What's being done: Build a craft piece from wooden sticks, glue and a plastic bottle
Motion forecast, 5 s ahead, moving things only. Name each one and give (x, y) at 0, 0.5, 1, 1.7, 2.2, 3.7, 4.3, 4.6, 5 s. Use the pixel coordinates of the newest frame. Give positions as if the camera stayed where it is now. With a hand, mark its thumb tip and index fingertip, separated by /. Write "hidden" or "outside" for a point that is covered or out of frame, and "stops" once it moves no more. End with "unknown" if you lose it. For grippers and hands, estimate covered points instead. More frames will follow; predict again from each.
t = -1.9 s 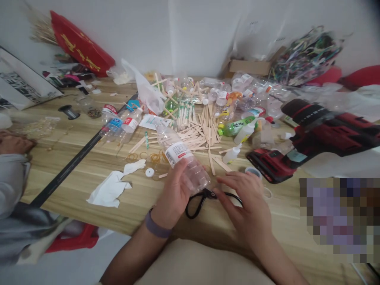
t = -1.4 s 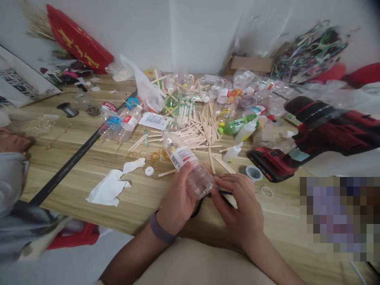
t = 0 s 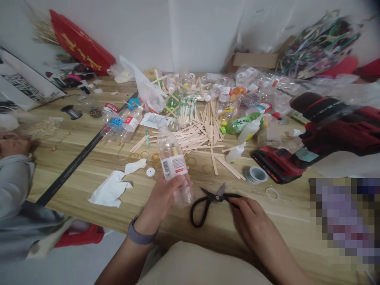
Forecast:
clear plastic bottle with red and white label: (175, 165) (180, 164) (195, 172) (180, 133) (178, 139) stops
black-handled scissors: (216, 200) (233, 209) (242, 208) (254, 207) (265, 202) (252, 181) (259, 196) (268, 203) (239, 192)
flat wooden craft stick: (171, 173) (171, 173) (171, 173) (171, 173) hidden (206, 200) (208, 197) (217, 200) (214, 199)
left hand: (185, 175)/(183, 170) (191, 182)/(181, 164) (202, 186)/(195, 174) (182, 147)/(173, 131) (191, 165)/(192, 164) (189, 198)/(193, 204) (190, 200)/(198, 205) (196, 201)/(205, 205) (199, 199)/(203, 204)
right hand: (238, 209)/(229, 202) (257, 220)/(248, 213) unknown

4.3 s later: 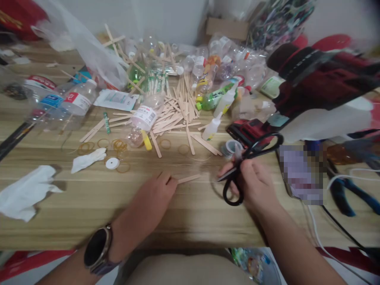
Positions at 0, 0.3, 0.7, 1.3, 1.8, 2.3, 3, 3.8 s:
black-handled scissors: (242, 166) (241, 167) (223, 163) (207, 170) (203, 170) (207, 166) (197, 171) (196, 171)
flat wooden craft stick: (186, 180) (195, 181) (192, 180) (191, 181) (190, 181) (191, 180) (187, 180) (187, 180)
left hand: (164, 187)/(174, 190) (171, 187)/(182, 189) (174, 184)/(180, 188) (171, 184)/(182, 186) (172, 184)/(183, 187) (173, 182)/(180, 187) (172, 185)/(178, 189) (172, 185)/(177, 191)
right hand: (240, 158)/(232, 162) (237, 158)/(231, 167) (213, 171)/(219, 179) (201, 177)/(205, 180) (198, 178)/(206, 188) (202, 172)/(205, 173) (197, 176)/(199, 173) (196, 175)/(200, 172)

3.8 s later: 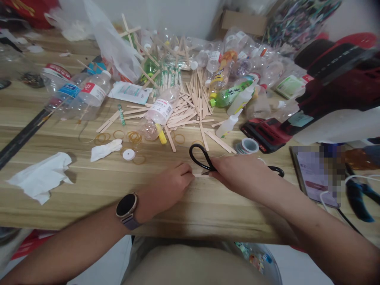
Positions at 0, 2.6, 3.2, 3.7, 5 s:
black-handled scissors: (212, 167) (209, 174) (196, 179) (197, 177) (206, 168)
flat wooden craft stick: (202, 175) (191, 175) (191, 175) hidden hidden
left hand: (189, 179)/(192, 185) (164, 150)/(172, 154) stops
right hand: (213, 170)/(215, 168) (207, 170)/(208, 175) (214, 176)/(212, 184) (213, 176)/(210, 184) (214, 157)/(207, 157)

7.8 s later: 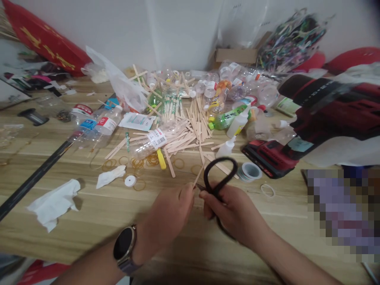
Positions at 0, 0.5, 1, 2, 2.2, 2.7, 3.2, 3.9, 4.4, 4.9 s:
black-handled scissors: (217, 188) (209, 198) (210, 199) (216, 202) (227, 201) (223, 189) (213, 191) (210, 190) (207, 194) (207, 202)
flat wooden craft stick: (198, 177) (197, 176) (197, 177) (199, 176) (197, 178) (192, 170) (196, 175) (196, 176) (195, 179) (197, 179)
left hand: (187, 195)/(192, 197) (189, 194)/(194, 198) (190, 194)/(193, 198) (191, 194)/(193, 201) (195, 191)/(194, 213) (185, 182)/(192, 189) (188, 188)/(188, 198) (188, 188)/(187, 199) (186, 193)/(188, 201) (187, 194)/(189, 199)
right hand: (201, 192)/(205, 214) (206, 190)/(202, 199) (206, 190)/(202, 197) (207, 192)/(202, 190) (207, 193)/(201, 197) (204, 191)/(205, 205) (200, 192)/(205, 209) (199, 193)/(201, 202) (200, 194)/(201, 198) (203, 195)/(198, 198)

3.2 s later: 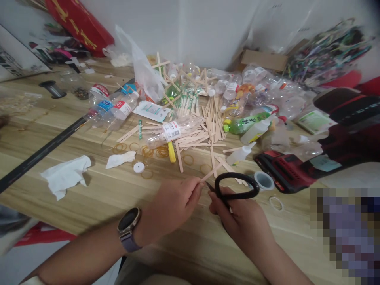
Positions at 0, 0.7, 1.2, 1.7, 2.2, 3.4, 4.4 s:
black-handled scissors: (227, 193) (223, 192) (218, 195) (218, 202) (225, 198) (233, 201) (215, 201)
flat wooden craft stick: (210, 174) (208, 175) (207, 178) (209, 178) (211, 178) (208, 192) hidden
left hand: (201, 186)/(198, 195) (199, 186)/(195, 196) (196, 190)/(196, 198) (197, 191)/(198, 196) (198, 192)/(199, 196) (208, 203)/(199, 199) unknown
right hand: (214, 191)/(215, 209) (212, 192)/(210, 201) (213, 193)/(210, 198) (216, 195)/(207, 197) (213, 195)/(208, 208) (214, 197)/(213, 215) (218, 194)/(211, 193)

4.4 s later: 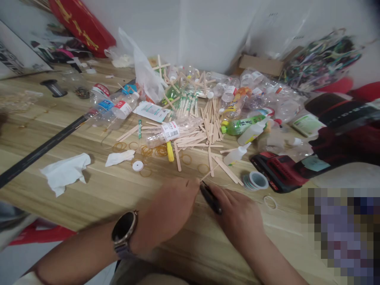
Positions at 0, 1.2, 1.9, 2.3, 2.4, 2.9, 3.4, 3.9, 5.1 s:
black-handled scissors: (211, 198) (218, 192) (234, 203) (217, 211) (222, 214) (229, 214) (225, 197) (221, 192) (226, 197)
flat wooden craft stick: hidden hidden (209, 185) (205, 178) (199, 160) (199, 166) (205, 168) (205, 176) (201, 183)
right hand: (214, 191)/(207, 191) (209, 191)/(204, 197) (209, 201)/(204, 211) (216, 198)/(205, 186) (213, 200)/(204, 191) (208, 205)/(201, 198) (209, 190)/(208, 208) (208, 189)/(204, 195) (209, 189)/(209, 208)

